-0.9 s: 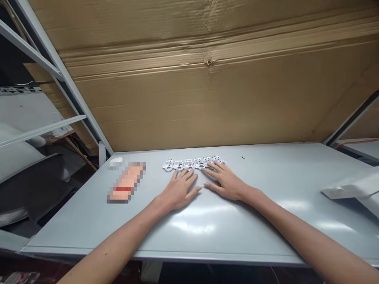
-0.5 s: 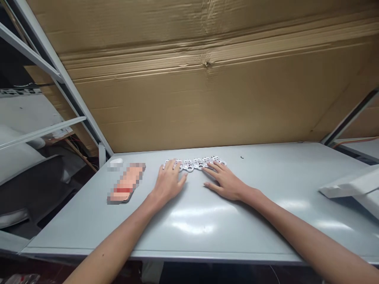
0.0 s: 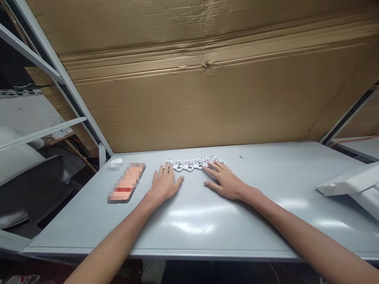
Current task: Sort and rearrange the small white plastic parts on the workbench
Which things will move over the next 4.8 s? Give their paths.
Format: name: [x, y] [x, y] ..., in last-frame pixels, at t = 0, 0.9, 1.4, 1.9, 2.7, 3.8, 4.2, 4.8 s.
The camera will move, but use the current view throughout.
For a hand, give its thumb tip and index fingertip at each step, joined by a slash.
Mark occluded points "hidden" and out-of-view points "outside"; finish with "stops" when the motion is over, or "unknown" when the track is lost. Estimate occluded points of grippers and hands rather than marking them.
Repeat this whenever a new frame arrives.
white plastic part with ring hole: [169, 163] [170, 164] [170, 164] [171, 165] [170, 166] [170, 166] [171, 166] [197, 183]
left hand: [182, 176]/[171, 165] [193, 181]/[189, 172] [194, 182]/[190, 173] [181, 173]/[173, 165] [198, 186]/[198, 182] [190, 178]/[191, 176] [172, 170]/[174, 159] [204, 197]/[202, 173]
right hand: [204, 183]/[201, 168] [205, 182]/[203, 167] [205, 181]/[202, 167] [206, 181]/[203, 168] [204, 192]/[196, 180] [204, 196]/[200, 177] [205, 196]/[200, 178] [209, 177]/[202, 175]

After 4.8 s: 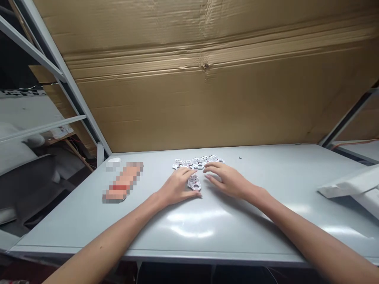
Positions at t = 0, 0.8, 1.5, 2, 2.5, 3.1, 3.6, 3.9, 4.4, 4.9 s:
white plastic part with ring hole: [194, 182] [197, 184] [198, 184] [198, 184] [198, 184] [189, 176] [165, 167] [168, 165] stops
white plastic part with ring hole: [178, 164] [178, 164] [178, 164] [178, 164] [178, 164] [178, 164] [178, 164] [178, 164] [178, 165] [189, 179]
tiny red insert: hidden hidden [213, 167] hidden hidden hidden hidden hidden [230, 167] [230, 167]
left hand: [202, 197]/[200, 172] [203, 194]/[200, 179] [202, 195]/[199, 180] [202, 195]/[199, 180] [202, 195]/[199, 181] [192, 184]/[191, 170] [168, 172]/[166, 165] [171, 172]/[169, 159] [180, 171]/[182, 160] [193, 188]/[195, 172]
right hand: [207, 176]/[200, 174] [201, 181]/[198, 186] [211, 166]/[208, 162] [210, 164]/[209, 161] [212, 165]/[209, 164] [224, 161]/[219, 162] [232, 165]/[232, 170] [210, 176]/[206, 173] [201, 188]/[197, 184] [205, 180]/[200, 177]

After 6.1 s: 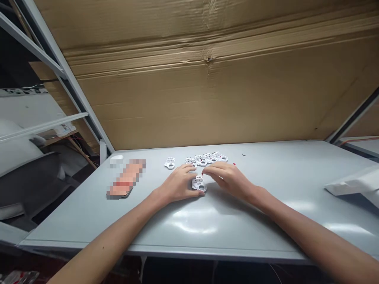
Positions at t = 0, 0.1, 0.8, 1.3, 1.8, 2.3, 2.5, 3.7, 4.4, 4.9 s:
white plastic part with ring hole: [199, 184] [198, 183] [199, 184] [199, 184] [199, 183] [199, 183] [197, 183] [181, 164] [179, 163] [178, 161]
white plastic part with ring hole: [191, 162] [191, 162] [191, 162] [191, 162] [191, 162] [191, 162] [191, 162] [191, 162] [191, 170] [198, 179]
tiny red insert: [203, 174] [206, 169] [216, 162] [216, 162] [219, 164] [225, 160] [228, 158] [233, 167] stops
left hand: [204, 195]/[201, 182] [204, 195]/[200, 184] [204, 195]/[199, 183] [204, 194]/[199, 184] [204, 194]/[201, 182] [204, 194]/[200, 181] [201, 192]/[200, 178] [188, 172]/[189, 161] [194, 178]/[194, 166] [202, 189]/[200, 174]
right hand: [210, 173]/[202, 179] [213, 169]/[205, 174] [216, 164]/[211, 156] [216, 162]/[210, 159] [218, 163]/[212, 156] [218, 162]/[214, 153] [228, 158]/[224, 145] [209, 182]/[204, 179] [209, 182]/[205, 179] [208, 179]/[202, 181]

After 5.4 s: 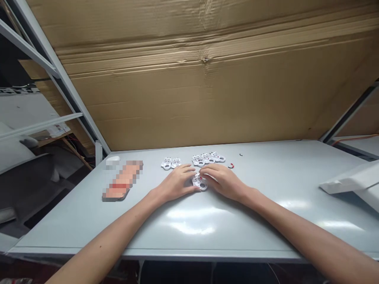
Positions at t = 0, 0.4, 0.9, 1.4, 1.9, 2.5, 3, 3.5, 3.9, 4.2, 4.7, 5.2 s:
white plastic part with ring hole: [199, 181] [197, 180] [195, 178] [190, 172] [187, 168] [187, 167] [187, 167] [186, 165] stops
white plastic part with ring hole: [198, 160] [198, 160] [198, 160] [198, 160] [198, 160] [198, 160] [198, 160] [199, 163] [199, 172] [200, 178] stops
tiny red insert: hidden [218, 162] [220, 161] [230, 162] hidden hidden hidden [230, 165] stops
left hand: [201, 189]/[201, 178] [198, 186]/[195, 178] [198, 187]/[197, 173] [193, 179]/[192, 167] [191, 175]/[188, 162] [190, 174]/[188, 163] [190, 174]/[188, 164] [188, 172]/[186, 162] [194, 179]/[193, 166] [198, 186]/[197, 170] [199, 186]/[199, 176] [199, 186]/[199, 174]
right hand: [205, 175]/[200, 180] [217, 162]/[212, 156] [218, 160]/[213, 156] [232, 160]/[221, 157] [228, 161]/[221, 161] [220, 164]/[215, 166] [212, 169]/[206, 162] [204, 182]/[198, 172] [206, 175]/[199, 173] [206, 178]/[199, 180] [204, 178]/[200, 182] [206, 169]/[203, 174]

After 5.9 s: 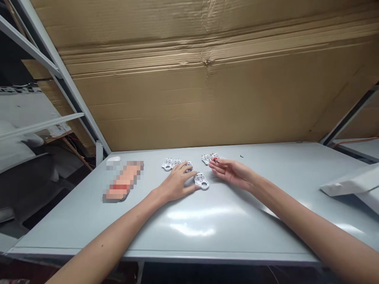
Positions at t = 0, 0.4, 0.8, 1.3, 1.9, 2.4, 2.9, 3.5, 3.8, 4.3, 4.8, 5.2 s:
white plastic part with ring hole: [201, 181] [201, 181] [202, 177] [203, 173] [199, 166] stops
white plastic part with ring hole: [206, 159] [206, 159] [206, 159] [206, 159] [206, 159] [210, 163] [211, 165] [202, 181] stops
tiny red insert: [216, 160] [219, 159] [233, 162] hidden hidden hidden hidden [232, 162] [232, 162] [232, 162] hidden hidden
right hand: [216, 160]/[213, 160] [218, 156]/[214, 157] [235, 163]/[233, 168] [223, 166]/[218, 167] [211, 175]/[205, 172] [213, 173]/[210, 173] [214, 170]/[206, 163] [202, 189]/[197, 176] [206, 180]/[202, 176] [204, 178]/[200, 183] [212, 160]/[211, 164] [217, 157]/[215, 157]

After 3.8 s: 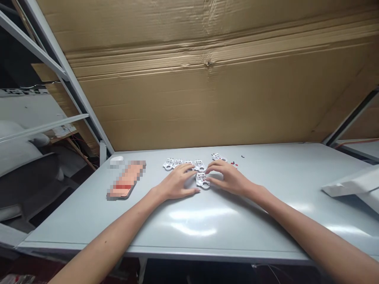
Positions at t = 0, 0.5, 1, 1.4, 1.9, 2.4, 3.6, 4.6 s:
white plastic part with ring hole: [203, 181] [202, 181] [203, 182] [202, 182] [202, 182] [202, 182] [213, 171] [211, 166]
tiny red insert: hidden hidden [212, 161] [219, 162] [223, 156] hidden hidden hidden
right hand: [207, 180]/[203, 176] [205, 178]/[202, 183] [213, 160]/[212, 164] [218, 157]/[216, 157] [225, 157]/[219, 154] [235, 163]/[226, 159] [216, 173]/[210, 172] [218, 168]/[210, 161]

